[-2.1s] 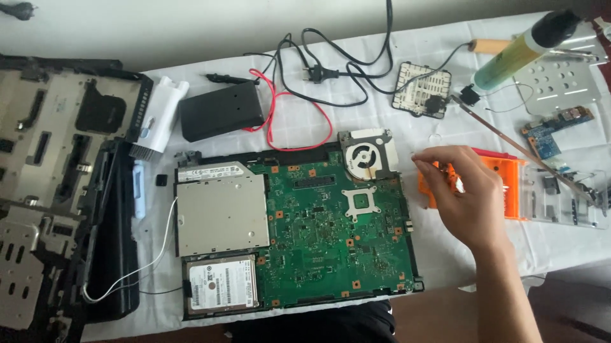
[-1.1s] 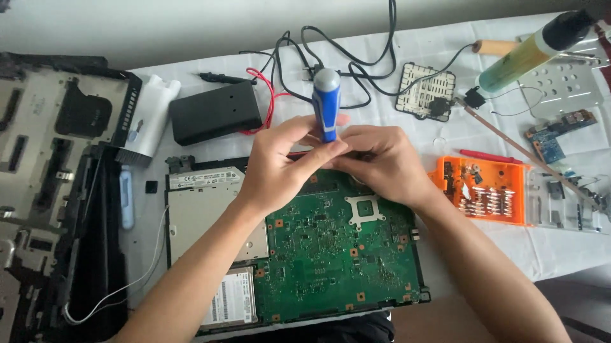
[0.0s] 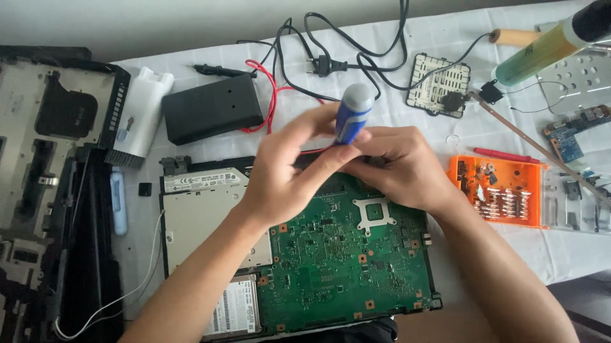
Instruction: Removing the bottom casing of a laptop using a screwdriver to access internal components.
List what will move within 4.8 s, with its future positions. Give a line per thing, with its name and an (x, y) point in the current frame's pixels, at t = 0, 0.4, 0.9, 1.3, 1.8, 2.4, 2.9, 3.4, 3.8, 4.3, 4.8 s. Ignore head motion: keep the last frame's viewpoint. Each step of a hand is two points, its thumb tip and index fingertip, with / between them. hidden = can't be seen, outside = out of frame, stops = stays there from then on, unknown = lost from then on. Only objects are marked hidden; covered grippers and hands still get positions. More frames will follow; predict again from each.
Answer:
blue and grey screwdriver: (351, 122) (355, 140) (351, 137) (355, 133) (363, 123) (346, 124) (358, 119) (259, 69) (247, 71) (259, 74) (268, 82)
left hand: (354, 152)/(352, 110) (366, 168)/(353, 146) (365, 171)/(349, 138) (367, 163)/(335, 136) (352, 158)/(361, 127) (360, 162)/(347, 124) (350, 150)/(349, 126) (271, 102)/(259, 89) (257, 95)/(248, 83) (264, 95)/(252, 87) (270, 97)/(261, 89)
right hand: (339, 163)/(338, 161) (344, 167)/(345, 165) (341, 168)/(336, 164) (354, 161)/(339, 158) (345, 161)/(335, 164) (340, 163)/(335, 159) (344, 164)/(331, 155) (337, 167)/(336, 168) (336, 168)/(336, 169) (397, 160)/(395, 164) (500, 182)/(492, 184)

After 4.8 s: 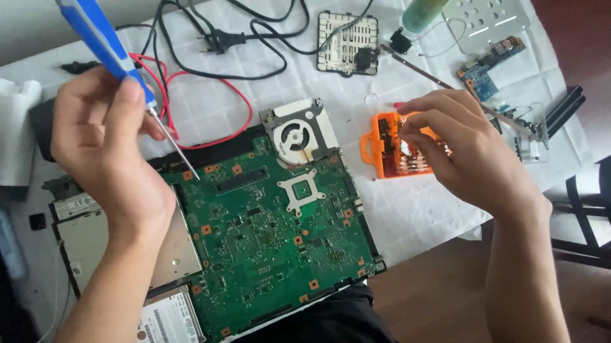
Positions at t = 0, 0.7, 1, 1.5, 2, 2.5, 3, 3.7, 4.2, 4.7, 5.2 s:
blue and grey screwdriver: (124, 69) (208, 95) (327, 181) (377, 211) (373, 208) (381, 214) (404, 241) (405, 230) (394, 214) (396, 218) (319, 177)
left hand: (130, 87)/(122, 79) (219, 122)/(207, 96) (336, 222)/(334, 186) (366, 241)/(371, 208) (361, 236)/(369, 205) (366, 242)/(376, 214) (393, 267)/(402, 209) (406, 260)/(392, 213) (377, 239)/(372, 238) (366, 231)/(360, 239) (358, 225)/(336, 225)
right hand: (417, 134)/(410, 136) (365, 163)/(383, 155) (334, 225)/(334, 203) (359, 225)/(354, 202) (355, 225)/(352, 203) (358, 230)/(356, 207) (431, 263)/(423, 214) (385, 258)/(400, 213) (402, 248)/(406, 178) (375, 276)/(402, 213) (366, 232)/(358, 226)

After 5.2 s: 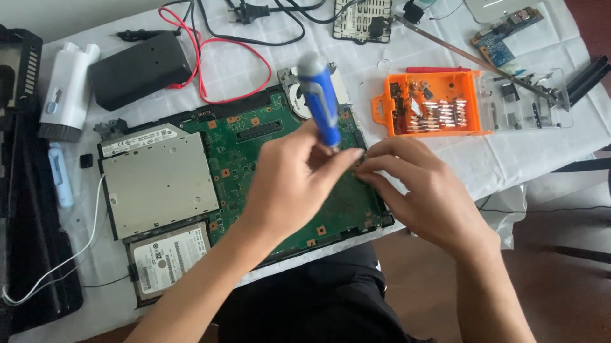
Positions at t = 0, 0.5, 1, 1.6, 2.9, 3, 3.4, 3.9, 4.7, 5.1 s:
blue and grey screwdriver: (323, 110) (263, 148) (249, 157) (209, 143) (375, 162) (376, 161) (420, 181) (422, 200) (441, 212) (445, 195)
left hand: (357, 156)/(338, 158) (242, 171)/(234, 186) (226, 185)/(224, 189) (187, 194)/(194, 187) (379, 206)/(372, 193) (379, 207)/(374, 194) (386, 209)/(369, 213) (420, 232)/(449, 192) (422, 242)/(466, 198) (421, 223)/(454, 189)
right hand: (368, 176)/(361, 172) (364, 178)/(361, 173) (402, 133)/(395, 129) (404, 102)/(402, 100) (379, 203)/(374, 169) (379, 202)/(377, 168) (377, 216)/(398, 177) (406, 214)/(408, 191) (420, 216)/(425, 195) (414, 207)/(400, 215)

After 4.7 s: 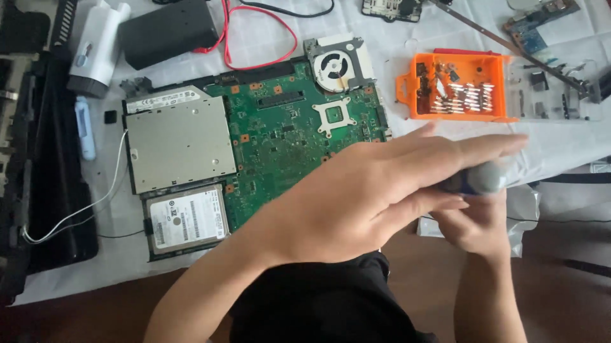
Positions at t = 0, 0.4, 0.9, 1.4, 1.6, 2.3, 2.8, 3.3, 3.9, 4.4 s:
blue and grey screwdriver: (470, 181) (475, 165) (452, 165) (434, 150) (361, 112) (285, 154) stops
left hand: (453, 200)/(511, 145) (451, 186)/(496, 140) (482, 202)/(517, 131) (452, 184)/(461, 132) (383, 139)/(370, 89) (297, 159)/(288, 133) stops
right hand: (442, 193)/(449, 171) (437, 184)/(421, 192) (442, 184)/(433, 185) (405, 182)/(401, 163) (396, 192)/(394, 189) (400, 188)/(394, 188) (410, 188)/(396, 184) (393, 194)/(392, 180) (386, 188)/(386, 173) (388, 190)/(386, 173)

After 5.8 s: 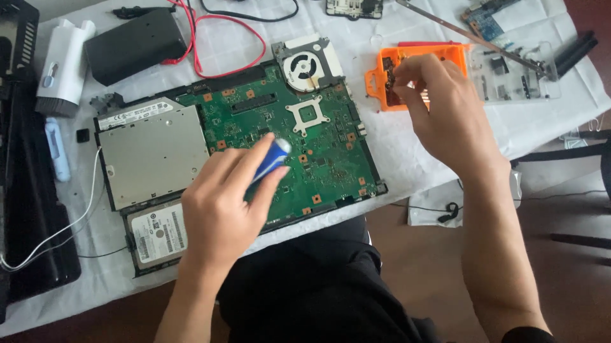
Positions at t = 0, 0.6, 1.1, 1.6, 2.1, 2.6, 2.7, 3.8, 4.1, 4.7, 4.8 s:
blue and grey screwdriver: (269, 161) (363, 132) (366, 127) (371, 124) (384, 137) (422, 166) (424, 171) (401, 170) (414, 177) (398, 169) (395, 176)
left hand: (284, 167)/(270, 139) (379, 155)/(373, 100) (378, 151)/(374, 90) (383, 150)/(380, 87) (399, 174)/(395, 112) (415, 186)/(462, 132) (422, 199)/(458, 153) (450, 205)/(429, 164) (436, 209)/(451, 163) (414, 200)/(433, 148) (432, 206)/(398, 161)
right hand: (403, 88)/(400, 79) (367, 189)/(364, 184) (367, 182)/(362, 176) (365, 182)/(361, 181) (369, 187)/(359, 179) (387, 182)/(383, 176) (397, 192)/(391, 159) (387, 202)/(386, 173) (401, 193)/(392, 166) (399, 190)/(375, 175) (400, 202)/(391, 185)

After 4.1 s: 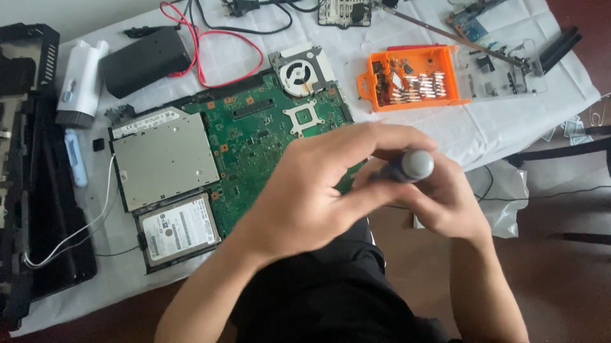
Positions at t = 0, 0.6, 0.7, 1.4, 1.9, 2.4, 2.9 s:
blue and grey screwdriver: (401, 169) (385, 161) (383, 168) (303, 150) (228, 178) (239, 185) (234, 187)
left hand: (414, 191)/(424, 149) (396, 185)/(409, 137) (413, 190)/(379, 150) (346, 146)/(306, 140) (235, 155)/(215, 162) (245, 165)/(228, 170) (240, 166)/(223, 172)
right hand: (393, 186)/(385, 162) (390, 183)/(369, 172) (390, 193)/(384, 179) (367, 191)/(362, 188) (370, 190)/(367, 190) (375, 172)/(370, 170) (391, 86)/(390, 87)

